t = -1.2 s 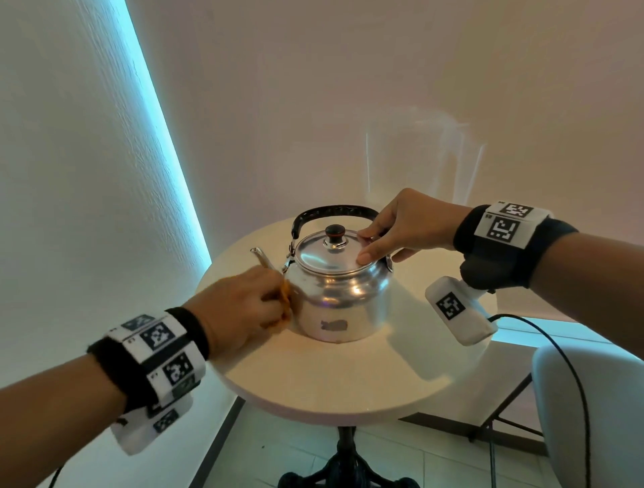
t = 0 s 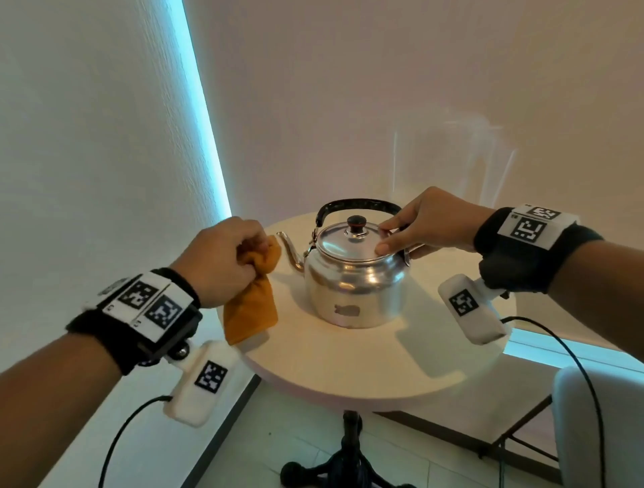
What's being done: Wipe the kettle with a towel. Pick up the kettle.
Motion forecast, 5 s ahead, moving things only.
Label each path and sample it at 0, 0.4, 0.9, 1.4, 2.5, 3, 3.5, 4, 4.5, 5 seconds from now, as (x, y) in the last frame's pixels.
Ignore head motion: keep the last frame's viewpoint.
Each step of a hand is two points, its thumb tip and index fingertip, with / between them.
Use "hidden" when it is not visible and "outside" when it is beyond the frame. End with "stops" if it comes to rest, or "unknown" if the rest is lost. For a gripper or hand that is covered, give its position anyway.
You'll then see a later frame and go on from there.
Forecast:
silver kettle with black handle: (356, 275) (356, 275) (356, 275) (356, 275) (354, 271) (352, 268) (351, 269) (337, 217) (333, 207) (334, 217)
orange towel: (253, 294) (237, 277) (250, 259) (268, 268) (253, 271) stops
left hand: (252, 267)/(266, 257) (243, 257)/(244, 245) (260, 233)/(256, 222) (275, 285)/(273, 251) (337, 202)/(324, 201) (333, 202)/(336, 193) (336, 194)/(341, 189) (322, 150)/(326, 147) (319, 152)/(324, 144) (318, 161)/(324, 157)
right hand: (382, 249)/(376, 235) (370, 239)/(367, 225) (371, 239)/(368, 226) (376, 239)/(371, 225) (380, 212)/(377, 210) (387, 198)/(375, 188) (380, 191)/(372, 190) (360, 146)/(354, 147) (353, 152)/(347, 146) (349, 152)/(353, 153)

